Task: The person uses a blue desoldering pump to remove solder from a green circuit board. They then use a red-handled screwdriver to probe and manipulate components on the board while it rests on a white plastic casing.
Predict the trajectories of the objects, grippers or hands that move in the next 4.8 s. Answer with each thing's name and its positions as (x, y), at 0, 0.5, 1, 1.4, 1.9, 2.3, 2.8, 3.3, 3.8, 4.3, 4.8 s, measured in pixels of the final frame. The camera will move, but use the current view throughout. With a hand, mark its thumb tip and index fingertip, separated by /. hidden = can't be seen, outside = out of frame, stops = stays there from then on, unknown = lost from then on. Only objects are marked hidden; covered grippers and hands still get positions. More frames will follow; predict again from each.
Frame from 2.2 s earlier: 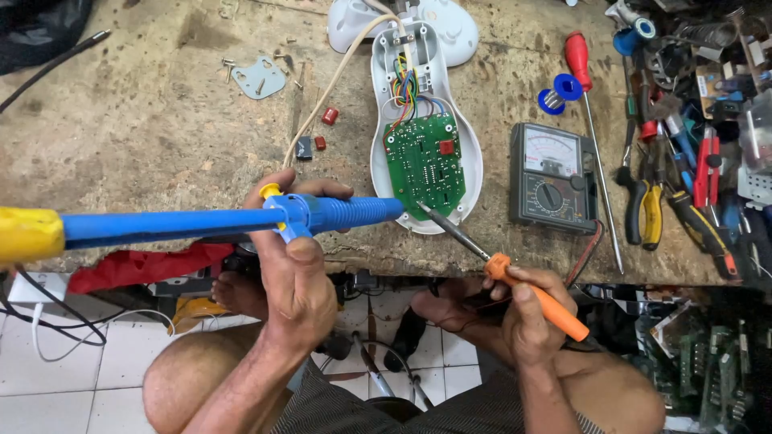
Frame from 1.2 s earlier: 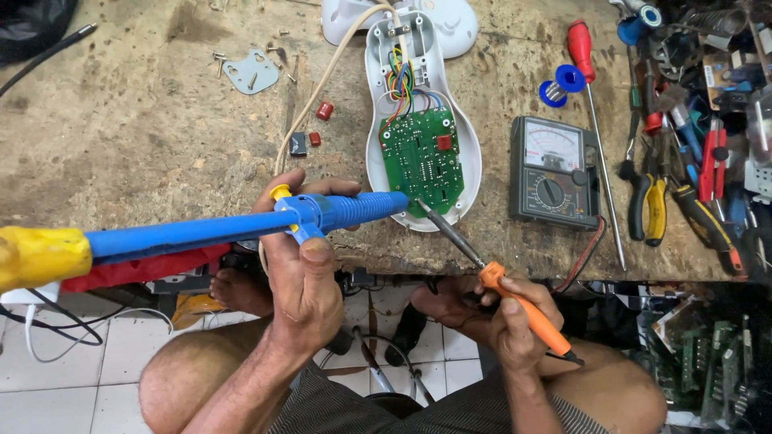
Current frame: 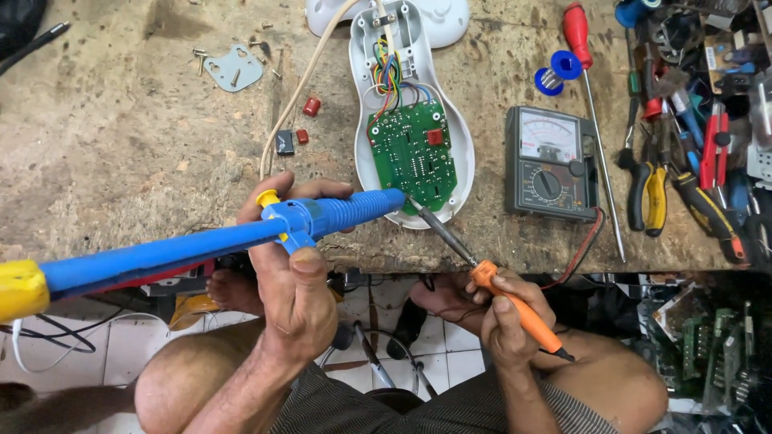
blue desoldering pump with yellow plunger: (235, 237) (261, 274) (482, 351) (419, 377) (298, 246) (227, 222) (195, 244) (213, 257) (246, 258) (273, 283) (430, 268)
orange-handled soldering iron: (485, 274) (484, 277) (743, 314) (493, 322) (478, 292) (466, 287) (491, 287) (483, 283) (481, 283) (485, 285) (681, 313)
left hand: (303, 255)/(291, 184) (338, 279)/(318, 214) (464, 382)/(439, 340) (449, 378)/(475, 335) (350, 306)/(341, 235) (254, 281)/(294, 214) (216, 324)/(269, 219) (268, 287)/(254, 192) (303, 291)/(287, 196) (338, 299)/(318, 225) (436, 374)/(427, 304)
right hand: (502, 299)/(489, 283) (504, 309)/(499, 282) outside/(760, 346) (508, 363)/(499, 336) (486, 326)/(481, 305) (467, 318)/(468, 300) (503, 323)/(501, 299) (495, 314)/(483, 294) (498, 314)/(492, 293) (504, 311)/(496, 291) (755, 395)/(707, 332)

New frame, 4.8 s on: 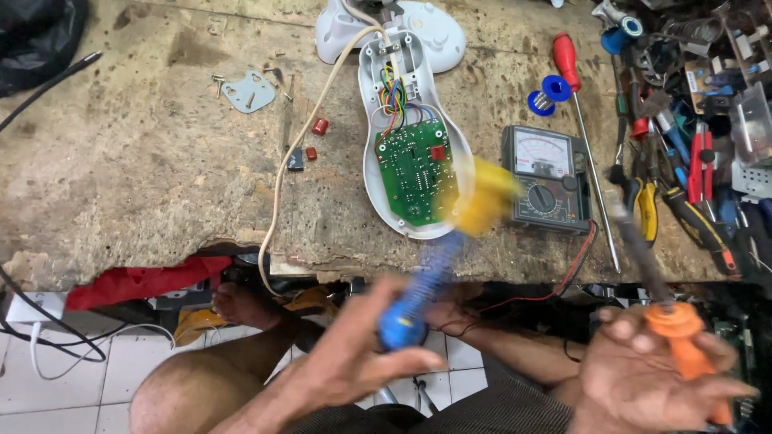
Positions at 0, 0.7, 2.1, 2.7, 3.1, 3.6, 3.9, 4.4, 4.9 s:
blue desoldering pump with yellow plunger: (432, 271) (446, 346) (267, 243) (242, 252) (215, 198) (331, 212) (328, 205) (347, 217) (349, 219)
orange-handled soldering iron: (672, 317) (594, 288) (483, 288) (492, 294) (499, 295) (511, 299) (561, 298) (652, 288) outside
left hand: (438, 370)/(429, 305) (439, 348)/(442, 321) (324, 265)/(308, 196) (303, 271)/(286, 204) (244, 231)/(259, 187) (337, 225)/(346, 207) (334, 223)/(341, 204) (365, 241)/(349, 216) (361, 234)/(349, 215)
right hand: (744, 394)/(697, 335) (637, 341)/(623, 308) (488, 316)/(486, 302) (503, 328)/(497, 310) (513, 326)/(499, 307) (526, 327)/(516, 303) (585, 329)/(569, 307) (683, 325)/(661, 295) outside

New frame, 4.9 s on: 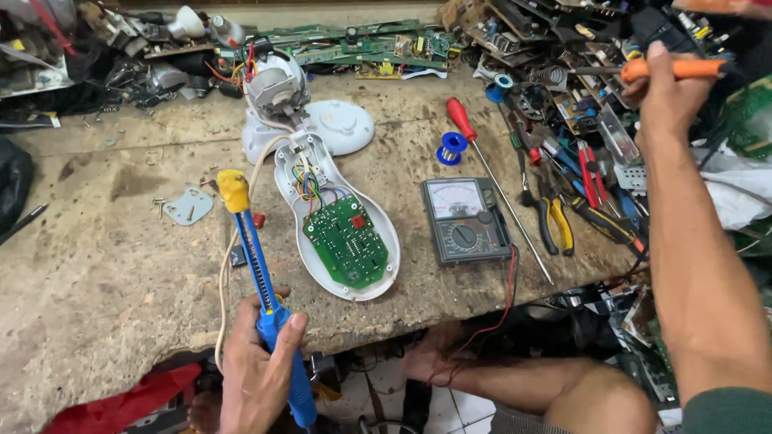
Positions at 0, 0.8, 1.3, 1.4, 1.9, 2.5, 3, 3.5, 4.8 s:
blue desoldering pump with yellow plunger: (268, 304) (405, 277) (505, 181) stops
orange-handled soldering iron: (639, 70) (579, 97) stops
long red-handled screwdriver: (495, 183) (495, 183) (495, 183) (495, 183) (505, 143) (501, 155) (478, 190) (497, 192) (517, 224)
left hand: (297, 312)/(290, 295) (365, 351)/(334, 277) outside unknown
right hand: (657, 44)/(667, 55) (467, 340)/(466, 294) (531, 246)/(533, 230) (533, 255)/(531, 232) (543, 219)/(541, 218) (390, 260)/(386, 255) (373, 271)/(370, 266) (378, 269)/(375, 267) (372, 281)/(369, 274)

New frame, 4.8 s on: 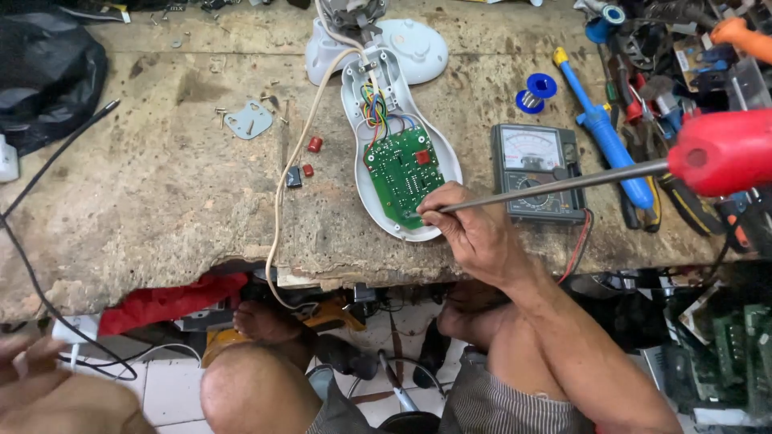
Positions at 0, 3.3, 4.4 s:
long red-handled screwdriver: (609, 176) (592, 326) (528, 358)
left hand: (118, 426)/outside (394, 190)/(372, 140) (394, 191)/(389, 135)
right hand: (429, 216)/(426, 208) (751, 426)/outside outside

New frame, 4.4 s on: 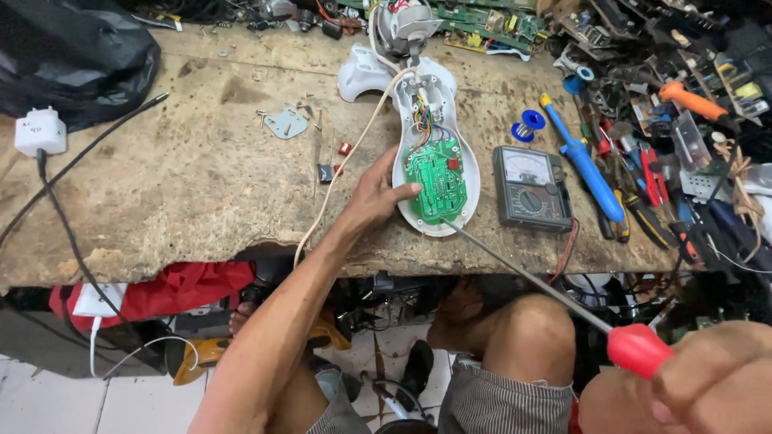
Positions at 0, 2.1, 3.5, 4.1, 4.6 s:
long red-handled screwdriver: (555, 293) (567, 281) (550, 289) (557, 305) (572, 282)
left hand: (421, 188)/(416, 143) (428, 213)/(431, 221) (451, 229)/(454, 213) (452, 220)/(436, 229) (434, 214)/(437, 215)
right hand: (652, 403)/(668, 415) outside (525, 288)/(533, 278) outside/(734, 391) (698, 399)/outside

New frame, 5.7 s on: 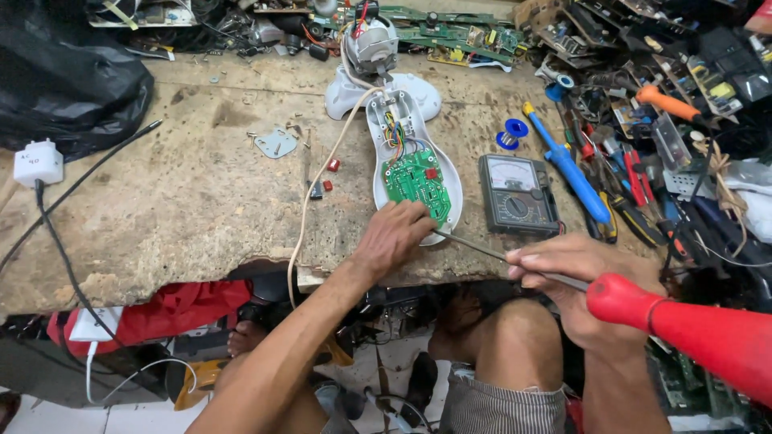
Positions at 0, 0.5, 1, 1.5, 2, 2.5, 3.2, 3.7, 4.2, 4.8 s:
long red-handled screwdriver: (555, 275) (548, 271) (542, 266) (538, 270) (535, 283) (543, 279) (538, 285) (543, 276) (519, 279) (588, 245)
right hand: (526, 275)/(523, 268) (505, 265)/(527, 262) (520, 271)/(510, 258) (499, 268)/(508, 262) (496, 279)/(519, 275) (507, 283)/(507, 274) (493, 281)/(504, 273) (514, 276)/(511, 268) (503, 281)/(486, 265) (558, 248)/(554, 229)

